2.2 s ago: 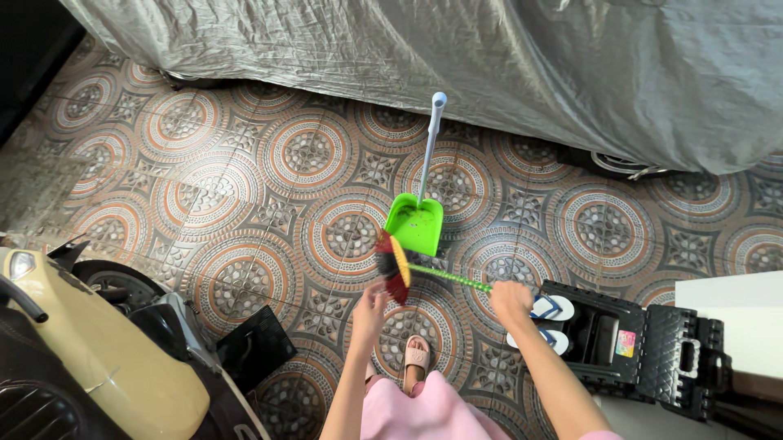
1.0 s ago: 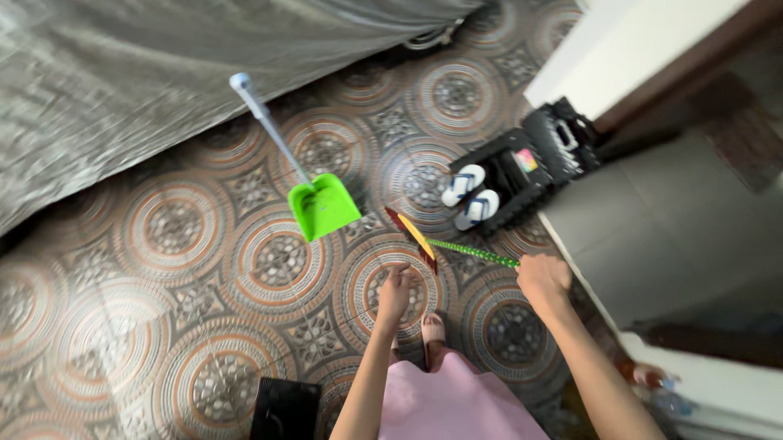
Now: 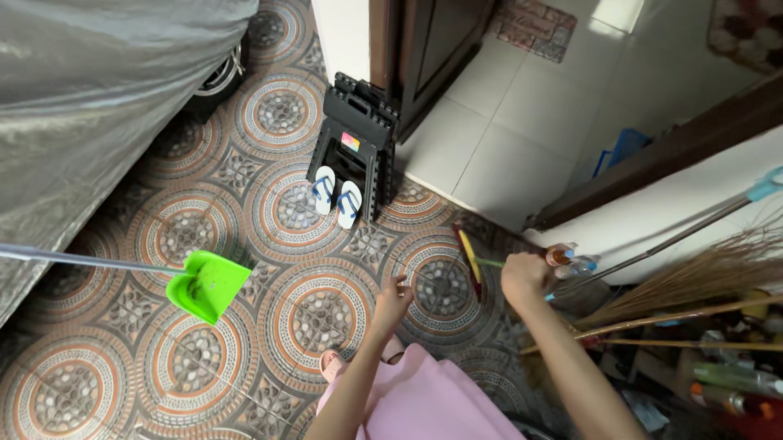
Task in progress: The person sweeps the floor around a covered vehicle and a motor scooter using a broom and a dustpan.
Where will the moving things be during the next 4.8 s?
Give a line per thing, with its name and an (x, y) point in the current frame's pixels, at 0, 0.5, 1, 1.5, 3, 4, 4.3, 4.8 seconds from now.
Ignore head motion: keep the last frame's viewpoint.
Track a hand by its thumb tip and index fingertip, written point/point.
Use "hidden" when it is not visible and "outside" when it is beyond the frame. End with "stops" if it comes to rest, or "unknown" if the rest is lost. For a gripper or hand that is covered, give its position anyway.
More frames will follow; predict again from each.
broom with green handle and red bristles: (483, 262) (434, 264) (388, 282) (340, 295) (489, 279) (507, 274) (548, 280) (550, 263)
left hand: (408, 288)/(403, 276) (391, 299)/(384, 287) (334, 325)/(326, 314) (328, 328)/(324, 316) (444, 309)/(437, 298) (453, 309)/(448, 299) (468, 307)/(463, 295) (447, 299)/(440, 290)
right hand: (518, 272)/(519, 277) (466, 281)/(469, 286) (414, 299)/(416, 304) (383, 311)/(385, 316) (529, 304)/(531, 311) (561, 308)/(562, 316) (599, 308)/(599, 315) (579, 278)/(583, 281)

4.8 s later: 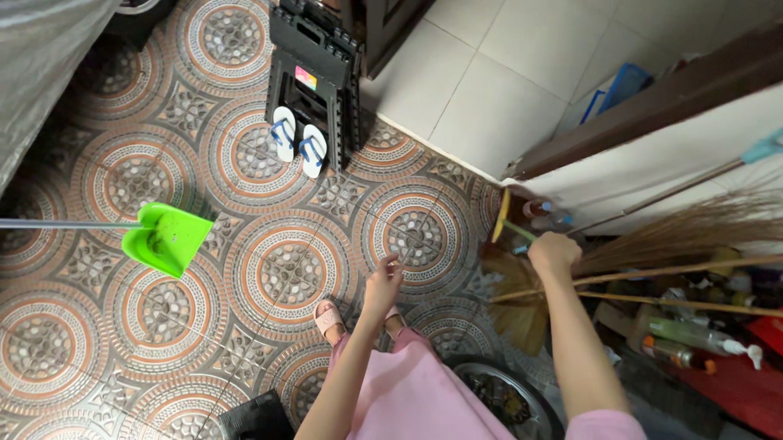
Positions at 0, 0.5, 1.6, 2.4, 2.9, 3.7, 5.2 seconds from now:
broom with green handle and red bristles: (514, 229) (474, 213) (315, 263) (275, 284) (194, 318) (200, 298) (206, 283)
left hand: (399, 269)/(394, 258) (379, 274)/(374, 262) (297, 324)/(289, 312) (249, 340)/(241, 332) (201, 375)/(194, 366) (187, 382)/(181, 372) (221, 335)/(218, 322)
right hand: (541, 246)/(546, 249) (505, 226)/(508, 230) (351, 280)/(354, 282) (307, 286)/(316, 282) (246, 310)/(257, 311) (250, 301)/(260, 300) (274, 287)/(283, 290)

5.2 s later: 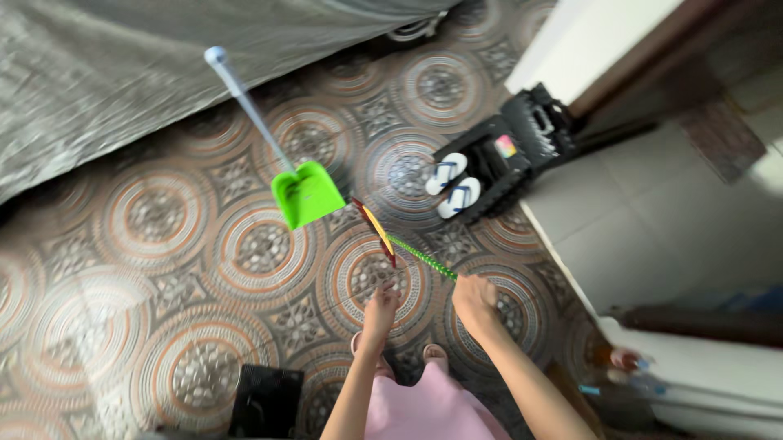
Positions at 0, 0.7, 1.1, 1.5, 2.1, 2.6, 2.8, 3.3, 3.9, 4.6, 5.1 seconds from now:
broom with green handle and red bristles: (410, 248) (464, 272) (434, 257) (474, 276) (409, 272) (433, 276) (471, 300) (559, 367) (490, 314) (387, 263) (359, 236)
left hand: (395, 294)/(391, 282) (441, 292)/(440, 281) (439, 293)/(437, 284) (445, 299)/(442, 289) (402, 308)/(406, 290) (426, 309)/(426, 292) (457, 323)/(460, 303) (491, 349)/(495, 334) (449, 323)/(452, 306) (377, 300)/(373, 287) (372, 282)/(362, 275)
right hand: (464, 283)/(464, 290) (476, 303)/(474, 311) (475, 301)/(475, 306) (501, 313)/(500, 321) (437, 306)/(438, 309) (481, 305)/(483, 310) (509, 322)/(511, 325) (580, 389)/(578, 393) (508, 337)/(507, 342) (416, 290)/(419, 296) (408, 244)/(412, 249)

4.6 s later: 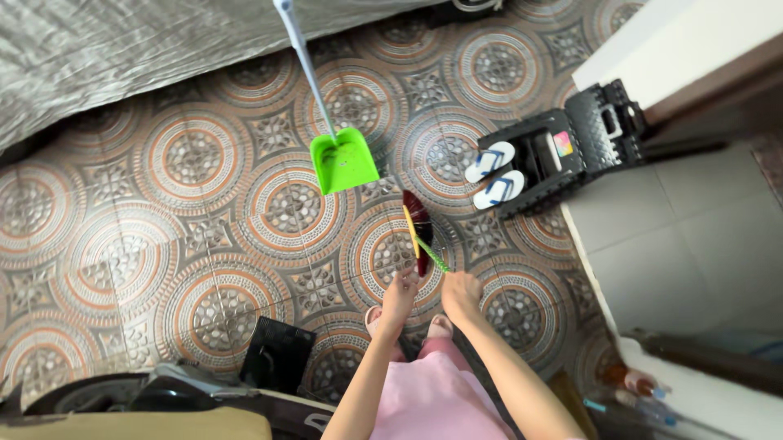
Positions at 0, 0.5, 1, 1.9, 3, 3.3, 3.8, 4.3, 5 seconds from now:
broom with green handle and red bristles: (426, 248) (406, 217) (386, 258) (369, 285) (362, 148) (374, 190) (385, 158) (383, 162) (367, 128)
left hand: (412, 284)/(408, 270) (408, 265)/(399, 256) (442, 253)/(414, 240) (393, 269)/(378, 263) (391, 191)/(377, 187) (384, 189)/(370, 186) (392, 197)/(371, 195) (407, 174)/(387, 175) (376, 151)/(359, 151)
right hand: (452, 280)/(452, 287) (455, 235)/(458, 240) (443, 226)/(449, 224) (419, 247)/(420, 246) (405, 120)/(410, 122) (408, 140)/(410, 140) (421, 125)/(423, 125) (427, 122)/(430, 120) (423, 101)/(432, 102)

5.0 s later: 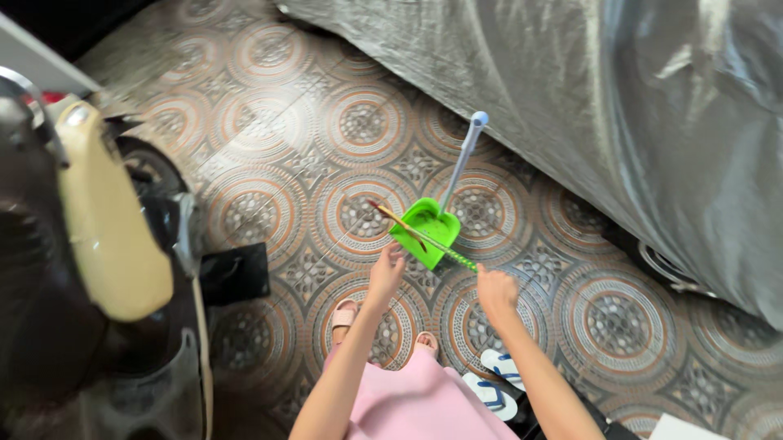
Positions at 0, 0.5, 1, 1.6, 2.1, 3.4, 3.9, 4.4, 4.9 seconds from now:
broom with green handle and red bristles: (428, 240) (419, 249) (473, 313) (427, 297) (453, 294) (490, 303) (519, 270) (520, 240) (456, 219)
left hand: (401, 260)/(396, 246) (382, 246)/(387, 234) (406, 285)/(412, 276) (378, 280)/(386, 270) (378, 272)/(384, 264) (410, 277)/(418, 270) (458, 247)/(462, 240) (446, 227)/(446, 221) (411, 202)/(411, 196)
right hand: (481, 273)/(488, 281) (468, 306)/(477, 313) (491, 390)/(495, 400) (432, 364)/(434, 369) (460, 357)/(458, 369) (483, 387)/(493, 391) (530, 337)/(535, 343) (571, 288)/(574, 292) (518, 229)/(523, 232)

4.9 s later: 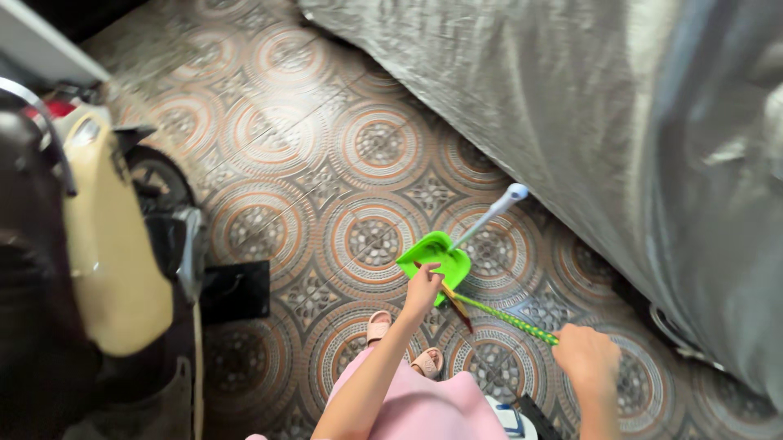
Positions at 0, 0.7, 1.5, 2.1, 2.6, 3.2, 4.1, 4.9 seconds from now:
broom with green handle and red bristles: (489, 310) (321, 238) (326, 253) (322, 271) (294, 261) (301, 283) (354, 272) (367, 299)
left hand: (439, 276)/(439, 266) (339, 276)/(336, 267) (381, 286)/(379, 273) (369, 295)/(366, 285) (355, 275)/(350, 270) (352, 294)/(350, 287) (396, 316)/(397, 297) (363, 311)/(350, 297)
right hand: (558, 338)/(561, 338) (377, 270)/(372, 260) (380, 283)/(390, 282) (365, 300)/(370, 297) (351, 279)/(349, 274) (348, 292)/(362, 298) (396, 311)/(399, 315) (405, 311)/(408, 310)

